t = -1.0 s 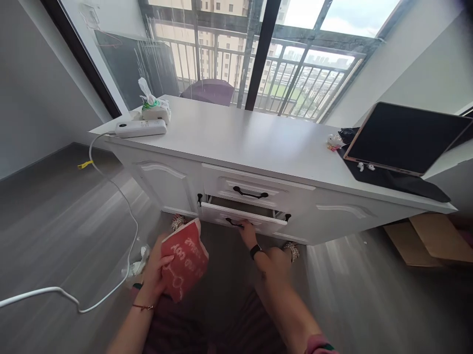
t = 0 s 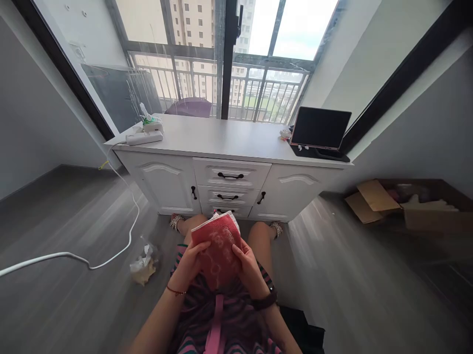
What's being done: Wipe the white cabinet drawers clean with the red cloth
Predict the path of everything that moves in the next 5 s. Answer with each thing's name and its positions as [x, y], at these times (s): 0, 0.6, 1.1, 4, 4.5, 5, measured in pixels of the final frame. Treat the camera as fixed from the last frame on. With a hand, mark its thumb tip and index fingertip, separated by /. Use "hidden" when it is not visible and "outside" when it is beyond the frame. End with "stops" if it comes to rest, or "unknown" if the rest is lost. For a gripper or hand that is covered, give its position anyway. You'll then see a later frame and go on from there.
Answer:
red cloth: [218, 250] [224, 260] [219, 266] hidden [221, 192] [253, 194]
white drawer with black handle: [231, 174] [231, 174] [231, 174] [230, 192] [232, 202] [228, 209]
right hand: [232, 245]/[229, 235] [244, 252]/[242, 246] [245, 255]/[252, 237] [223, 201]/[222, 193] [220, 214]/[219, 206] [221, 219]/[221, 210]

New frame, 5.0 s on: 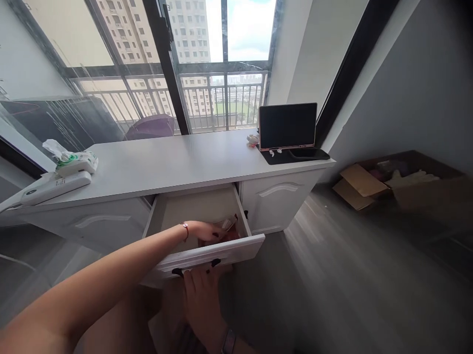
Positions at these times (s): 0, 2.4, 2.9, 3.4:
red cloth: [226, 231] hidden [185, 233] [166, 243]
white drawer with black handle: [197, 262] [200, 250] [195, 260] [184, 278]
right hand: [186, 286]/[184, 271] [184, 289]/[181, 274] [186, 286]/[184, 274] [187, 303]/[185, 281]

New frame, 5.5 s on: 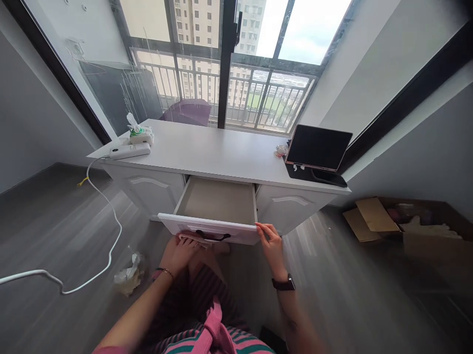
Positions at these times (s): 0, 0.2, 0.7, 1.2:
red cloth: [195, 239] [176, 234] [247, 235] [196, 223]
left hand: [197, 246]/[203, 242] [181, 241]/[187, 235] [247, 247]/[253, 244] [198, 232]/[203, 228]

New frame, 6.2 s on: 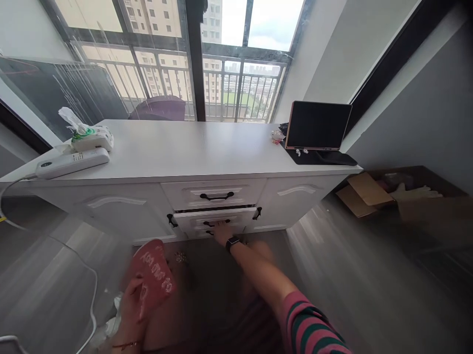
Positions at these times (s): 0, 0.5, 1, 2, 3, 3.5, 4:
red cloth: hidden hidden [207, 239] hidden [208, 218] [204, 223] hidden
white drawer with black handle: hidden [219, 243] [215, 267] [215, 276] [215, 272] [217, 270] [219, 265]

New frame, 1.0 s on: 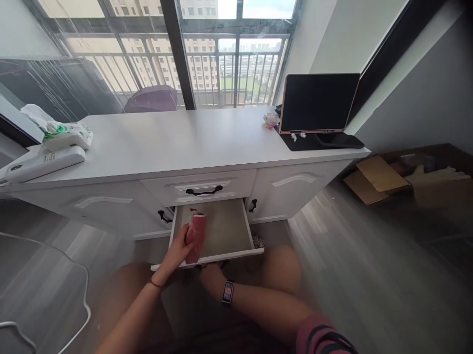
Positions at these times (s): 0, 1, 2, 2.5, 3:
red cloth: [195, 236] hidden [203, 213] [198, 218] hidden
right hand: [205, 276]/[206, 280] [206, 283]/[202, 282] [209, 280]/[208, 279] [210, 278]/[206, 278] [214, 273]/[211, 274]

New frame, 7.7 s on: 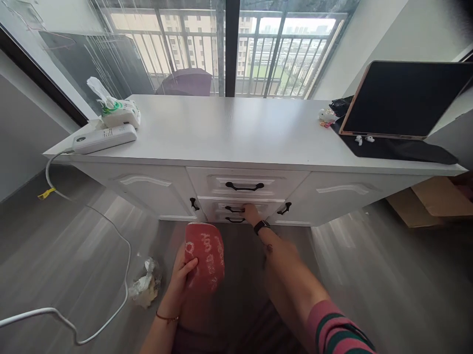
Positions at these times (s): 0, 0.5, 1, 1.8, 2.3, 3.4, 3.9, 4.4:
red cloth: [204, 256] [206, 260] outside outside [237, 318] hidden [394, 348] [373, 306]
left hand: [197, 258]/[194, 244] [203, 264]/[197, 249] outside outside/[218, 335] [229, 308]/[219, 276] [245, 264]/[242, 246] [241, 186]/[242, 185] [240, 197]/[239, 198]
right hand: [239, 209]/[241, 213] [230, 238]/[225, 233] outside outside/[294, 319] [239, 348]/[240, 286] unknown

